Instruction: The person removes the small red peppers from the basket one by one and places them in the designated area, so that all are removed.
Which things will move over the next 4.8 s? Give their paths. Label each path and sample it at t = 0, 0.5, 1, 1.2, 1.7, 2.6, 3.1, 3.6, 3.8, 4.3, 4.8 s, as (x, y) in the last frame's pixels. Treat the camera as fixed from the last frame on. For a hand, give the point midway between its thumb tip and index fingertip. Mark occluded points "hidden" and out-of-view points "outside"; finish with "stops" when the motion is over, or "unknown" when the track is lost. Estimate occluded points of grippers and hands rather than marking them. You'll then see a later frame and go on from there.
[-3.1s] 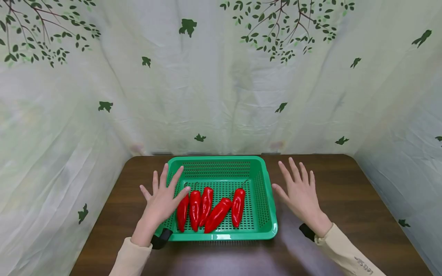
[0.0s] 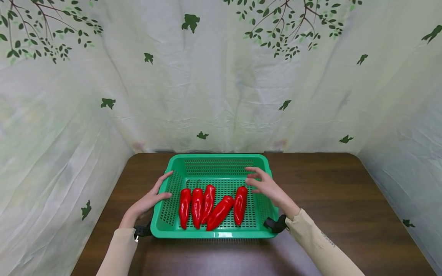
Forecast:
red pepper: (240, 205) (240, 205) (240, 205) (240, 205) (240, 207) (239, 204) (238, 199) (239, 197) (239, 196) (241, 193) (246, 190)
right hand: (239, 174) (235, 177) (234, 181) (233, 182) (230, 188) (230, 189) (228, 186) (229, 183) (229, 181) (231, 177) (237, 174)

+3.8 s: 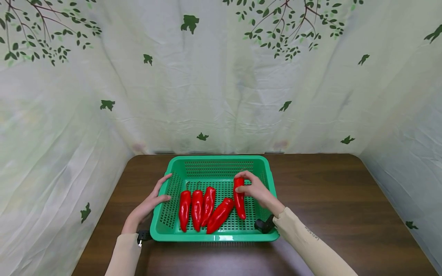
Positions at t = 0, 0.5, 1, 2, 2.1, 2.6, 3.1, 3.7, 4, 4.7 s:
red pepper: (240, 198) (241, 196) (247, 193) (264, 188) (266, 187) (276, 186) (281, 186) (286, 187) (289, 188) (291, 193)
right hand: (229, 183) (231, 179) (237, 176) (256, 170) (258, 169) (268, 168) (274, 169) (280, 171) (283, 172) (284, 178)

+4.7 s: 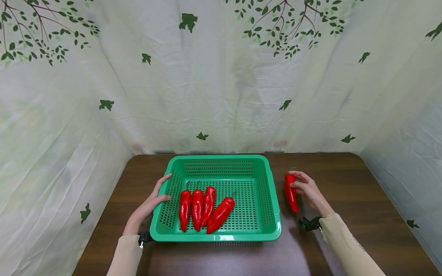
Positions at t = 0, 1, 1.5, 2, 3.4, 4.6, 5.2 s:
right hand: (284, 177) (283, 179) (282, 180) (281, 181) (286, 178) (278, 168) (272, 168)

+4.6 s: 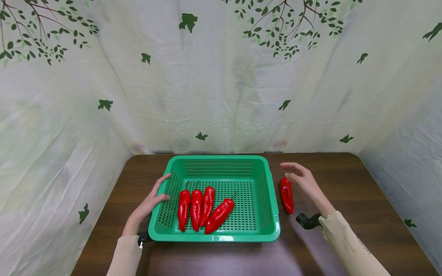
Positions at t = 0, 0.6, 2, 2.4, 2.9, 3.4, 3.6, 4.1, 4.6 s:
right hand: (278, 168) (271, 168) (239, 176) (233, 180) (229, 182) (226, 185) (224, 189) (222, 196) (218, 200)

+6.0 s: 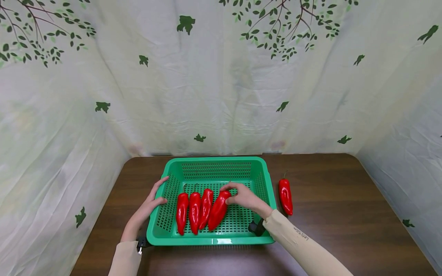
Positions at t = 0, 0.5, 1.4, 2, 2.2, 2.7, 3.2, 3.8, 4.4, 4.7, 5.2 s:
red pepper: (219, 210) (219, 205) (221, 196) (231, 192) (234, 191) (242, 189) (253, 187) (263, 185) (274, 185) (278, 185) (285, 185)
right hand: (216, 195) (217, 188) (220, 180) (227, 173) (230, 172) (236, 171) (247, 168) (257, 168) (268, 168) (273, 169) (280, 168)

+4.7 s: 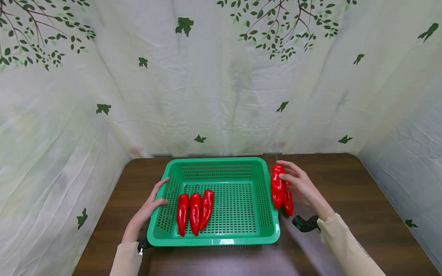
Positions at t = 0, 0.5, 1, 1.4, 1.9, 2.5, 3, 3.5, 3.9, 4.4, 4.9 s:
red pepper: (278, 186) (286, 186) (294, 186) (300, 187) (302, 191) (301, 194) stops
right hand: (273, 169) (280, 169) (288, 168) (294, 169) (296, 174) (294, 177) (292, 180) (291, 181) (293, 180) (297, 177) (293, 172)

